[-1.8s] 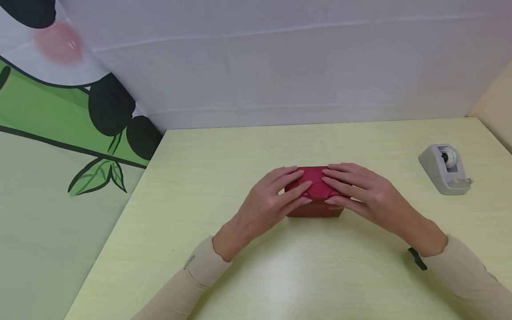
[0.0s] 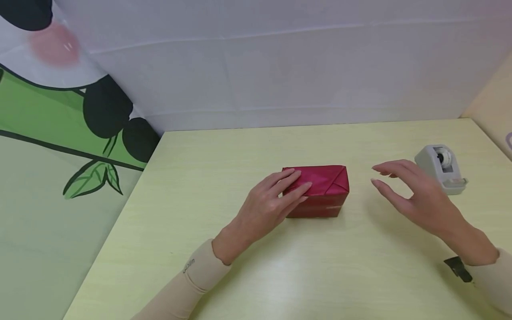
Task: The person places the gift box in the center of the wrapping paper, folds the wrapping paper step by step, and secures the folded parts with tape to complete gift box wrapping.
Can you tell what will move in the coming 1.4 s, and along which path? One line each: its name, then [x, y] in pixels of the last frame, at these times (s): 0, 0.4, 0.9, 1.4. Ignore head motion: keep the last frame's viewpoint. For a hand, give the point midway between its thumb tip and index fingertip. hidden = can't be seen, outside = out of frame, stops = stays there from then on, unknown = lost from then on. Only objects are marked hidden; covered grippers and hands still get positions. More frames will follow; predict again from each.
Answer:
right hand: [366, 178] [389, 169] [413, 165] unknown

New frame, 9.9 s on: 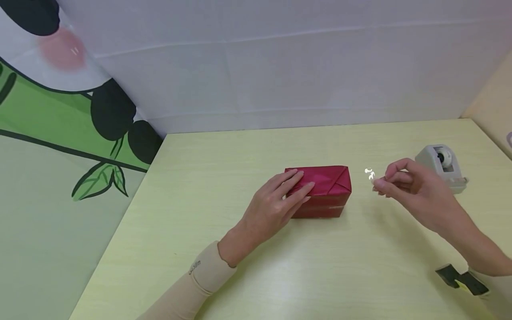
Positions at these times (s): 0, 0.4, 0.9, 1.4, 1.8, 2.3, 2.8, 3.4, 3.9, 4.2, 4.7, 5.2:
piece of clear tape: [370, 175] [359, 176] [349, 182] [332, 186] [324, 190] [320, 192] stops
left hand: [302, 192] [302, 192] [302, 195] [302, 197] [302, 195] [304, 193] [305, 194] [313, 191] [313, 191] [313, 191] [300, 191] [287, 190]
right hand: [374, 184] [364, 187] [351, 189] [333, 193] [324, 196] [320, 199] [319, 203] [322, 206] [324, 202] [330, 198] [335, 194] [337, 193]

